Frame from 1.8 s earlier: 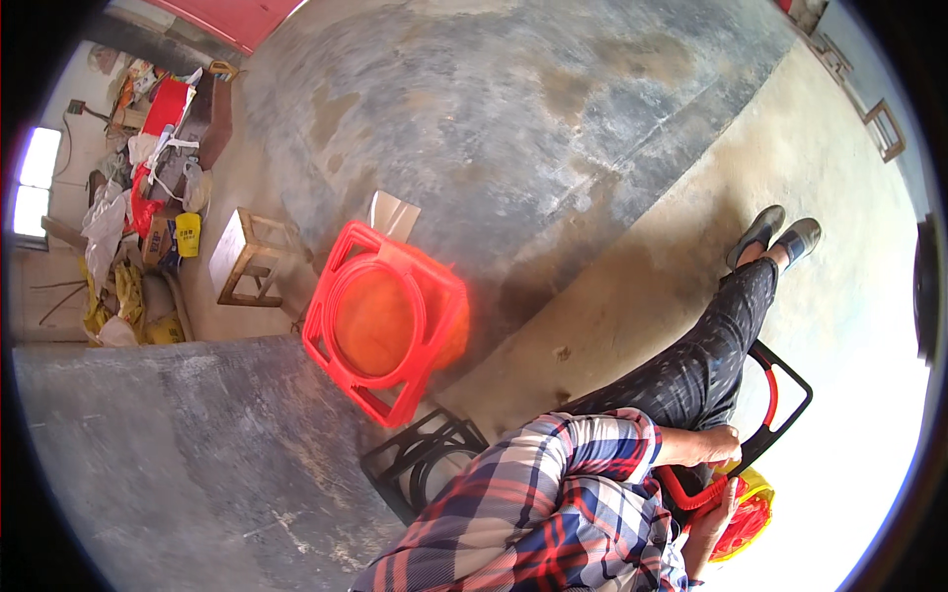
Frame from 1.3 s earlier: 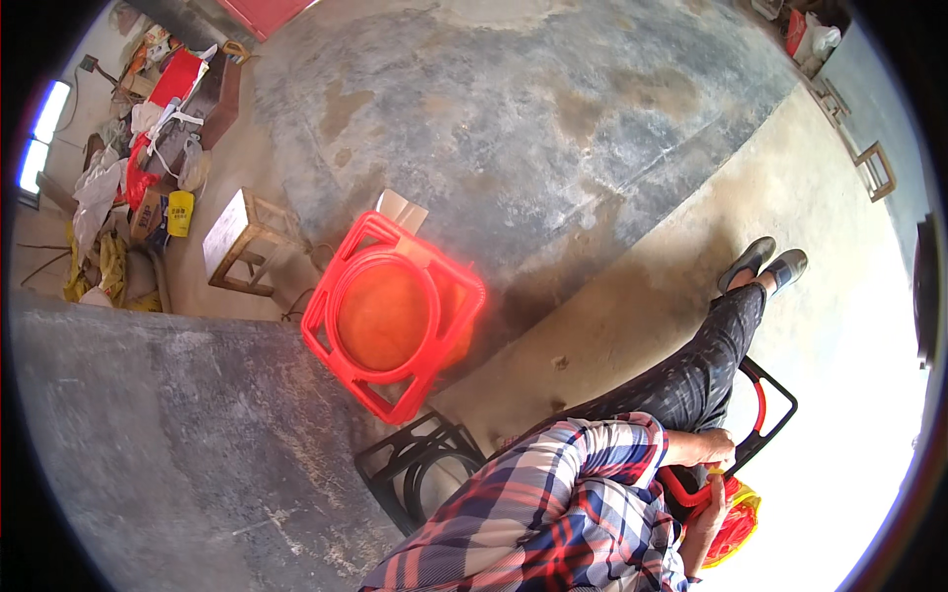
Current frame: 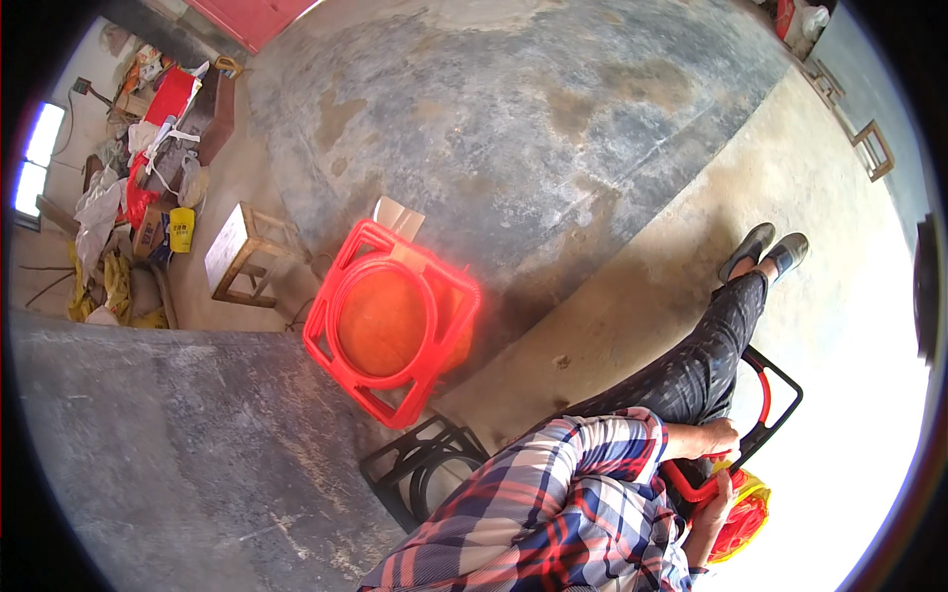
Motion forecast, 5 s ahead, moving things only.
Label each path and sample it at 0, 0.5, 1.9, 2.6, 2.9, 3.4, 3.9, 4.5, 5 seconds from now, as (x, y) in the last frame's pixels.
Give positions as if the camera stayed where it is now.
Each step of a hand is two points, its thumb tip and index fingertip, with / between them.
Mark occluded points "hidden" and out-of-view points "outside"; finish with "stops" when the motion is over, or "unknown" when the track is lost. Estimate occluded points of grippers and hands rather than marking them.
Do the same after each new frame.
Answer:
glossy folded brown paper sheet: (397, 218) (397, 218) (397, 218) (397, 218) (397, 218) (397, 218) (385, 224) (384, 240) (384, 240)
black plastic frame partly wrapped in red cord: (749, 420) (733, 422) (730, 386) (739, 399) (741, 400) (745, 395) stops
bundle of red cord: hidden (739, 474) (771, 466) hidden hidden hidden hidden hidden hidden
left hand: (728, 461)/(723, 461) (727, 338)/(726, 332) (501, 219)/(505, 225) (446, 236)/(442, 237) (433, 238)/(432, 241) (430, 241)/(430, 243) (425, 241)/(423, 242) (424, 247)/(423, 247) (428, 240)/(426, 242)
right hand: (722, 475)/(717, 470) (727, 466)/(722, 469) (759, 457)/(751, 468) (784, 449)/(781, 455) (791, 453)/(789, 457) (803, 449)/(802, 452) (801, 440)/(795, 447) (800, 443)/(794, 450) (799, 449)/(793, 456)

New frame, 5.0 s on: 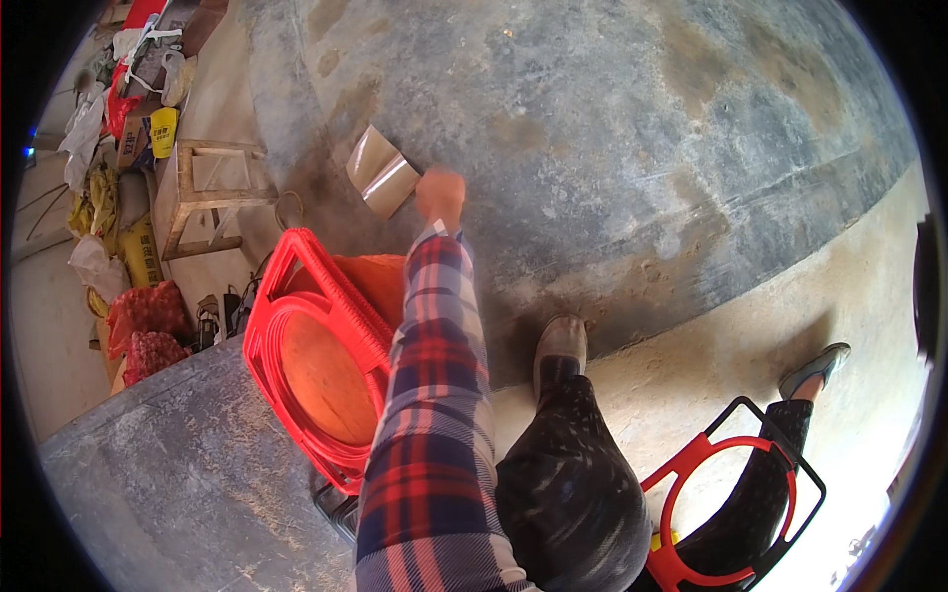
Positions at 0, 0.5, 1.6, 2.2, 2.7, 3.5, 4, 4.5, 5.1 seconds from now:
glossy folded brown paper sheet: (382, 172) (390, 172) (395, 169) (402, 165) (389, 163) (409, 164) (398, 161) stops
left hand: (446, 180)/(444, 181) (423, 193)/(426, 193) (393, 199)/(383, 208) (391, 212)/(389, 208) (388, 210)/(387, 208) (387, 189)/(390, 187) (405, 202)/(412, 204) (406, 187)/(411, 189) (396, 189)/(401, 188)

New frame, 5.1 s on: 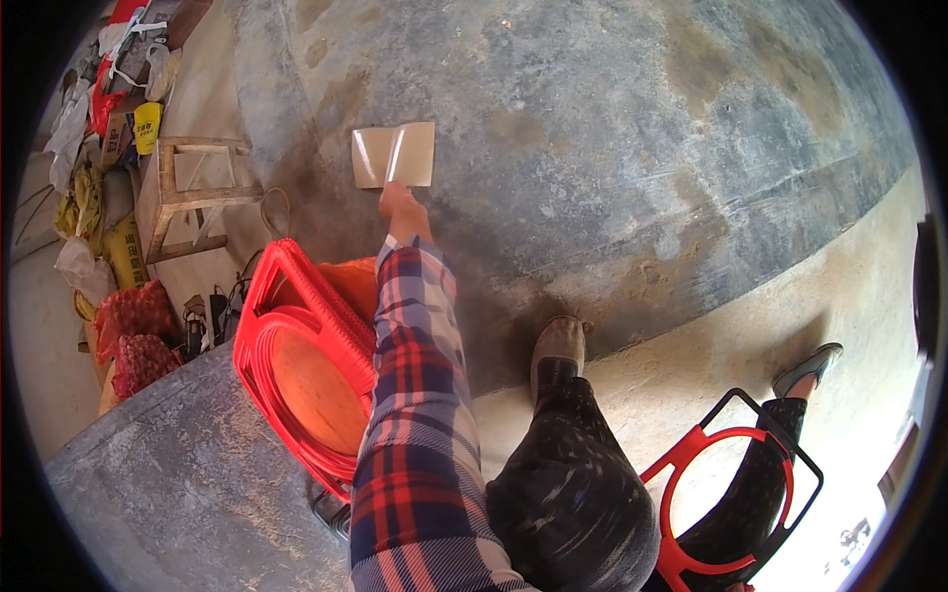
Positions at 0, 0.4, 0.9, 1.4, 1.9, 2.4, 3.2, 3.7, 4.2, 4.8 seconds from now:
glossy folded brown paper sheet: (393, 155) (410, 164) (473, 161) (704, 139) (843, 451) (756, 575) (720, 545) (722, 500) (724, 519) (724, 519)
black plastic frame partly wrapped in red cord: (727, 500) (728, 498) (707, 495) (729, 490) (711, 536) (702, 558) (756, 528) (757, 520) (759, 525) (712, 554)
bundle of red cord: hidden hidden (722, 589) (707, 540) (674, 548) (659, 563) (649, 575) (645, 579) (649, 577) (659, 565)
left hand: (396, 185)/(401, 185) (400, 193)/(405, 191) (458, 173)/(455, 171) (671, 82)/(660, 86) (862, 387)/(864, 378) (785, 535)/(786, 537) (733, 529)/(732, 530) (719, 480)/(717, 479) (734, 492)/(736, 485) (771, 562)/(784, 556)
right hand: (730, 589)/outside (727, 591)/outside (716, 576)/(718, 576) (698, 537)/(693, 540) (673, 546)/(673, 540) (653, 570)/(659, 560) (662, 581)/(666, 569) (657, 581)/(665, 570) (661, 580)/(668, 571) (666, 569)/(671, 556)

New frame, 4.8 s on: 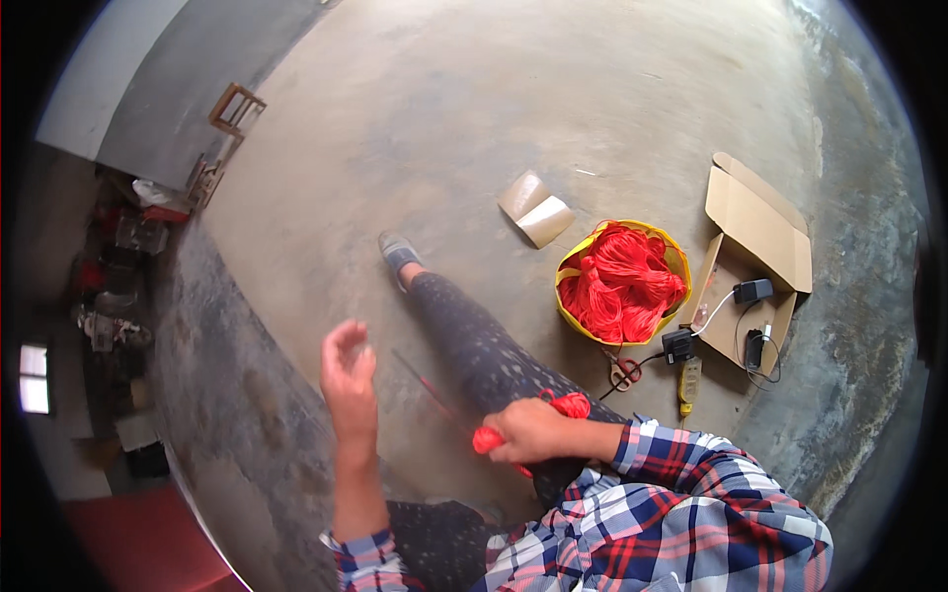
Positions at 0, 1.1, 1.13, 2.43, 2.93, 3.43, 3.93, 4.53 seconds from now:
black plastic frame partly wrapped in red cord: (452, 411) (459, 445) (458, 440) (467, 403) (464, 409) (432, 475) stops
bundle of red cord: (529, 422) (627, 410) (626, 408) (551, 432) (571, 428) (525, 487) (456, 471) (472, 466)
left hand: (372, 353)/(359, 327) (477, 456)/(496, 457) (472, 451)/(496, 454) (494, 423)/(493, 413) (486, 435)/(478, 428) (520, 508)/(512, 469) (445, 491)/(447, 463) (460, 475)/(468, 464)
right hand: (495, 457)/(499, 437) (604, 362)/(615, 372) (606, 357)/(617, 367) (514, 436)/(532, 442) (539, 417)/(543, 423) (499, 520)/(467, 467) (535, 389)/(519, 386) (518, 411)/(517, 406)

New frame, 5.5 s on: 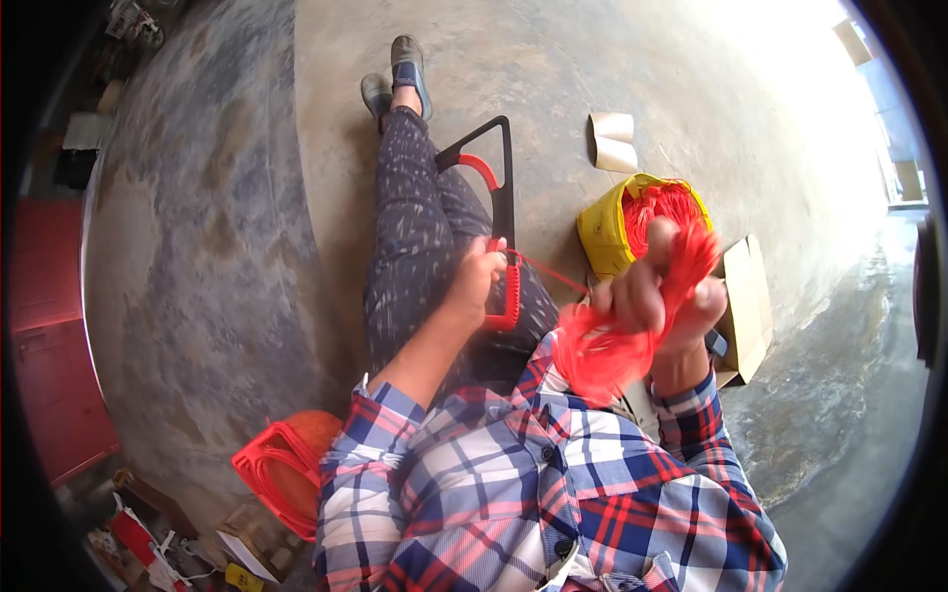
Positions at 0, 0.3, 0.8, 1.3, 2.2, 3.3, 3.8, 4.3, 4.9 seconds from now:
bundle of red cord: (644, 318) (657, 370) (553, 273) (517, 266) (600, 232) (554, 252) (457, 259) (513, 252) (733, 272)
left hand: (500, 260)/(506, 248) (509, 261)/(511, 246) (485, 244)/(477, 248) (470, 249)/(469, 250) (487, 235)/(487, 235) (566, 266)/(569, 260) (483, 265)/(483, 262) (518, 257)/(507, 245) (504, 264)/(507, 257)
right hand: (715, 291)/(672, 268) (679, 356)/(675, 316) (566, 273)/(561, 263) (510, 275)/(508, 249) (629, 222)/(604, 221) (578, 269)/(528, 257) (574, 242)/(562, 239) (547, 257)/(540, 244) (751, 242)/(729, 220)

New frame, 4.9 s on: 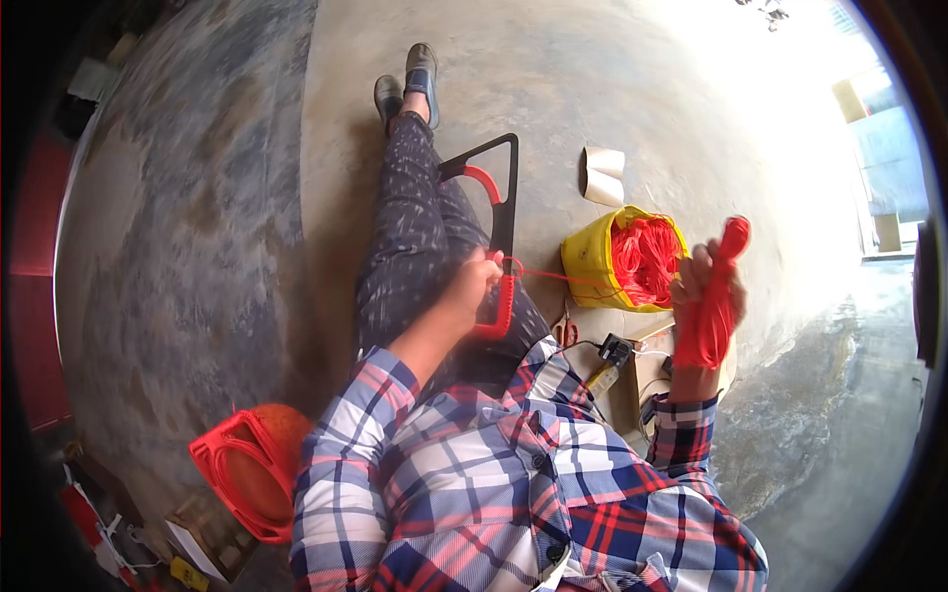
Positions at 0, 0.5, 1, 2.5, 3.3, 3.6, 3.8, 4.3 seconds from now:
bundle of red cord: (715, 296) (533, 309) (815, 305) (556, 296) (559, 310) (437, 227) (464, 276) (438, 275)
left hand: (498, 274)/(500, 268) (488, 279)/(493, 269) (559, 315)/(564, 302) (499, 260)/(503, 251) (569, 310)/(571, 279) (450, 227)/(442, 186) (474, 274)/(472, 235) (450, 271)/(446, 235)
right hand: (734, 270)/(716, 250) (528, 326)/(513, 288) (842, 275)/(833, 266) (550, 285)/(540, 277) (565, 287)/(525, 305) (577, 269)/(551, 269) (534, 285)/(517, 281) (548, 301)/(552, 279)

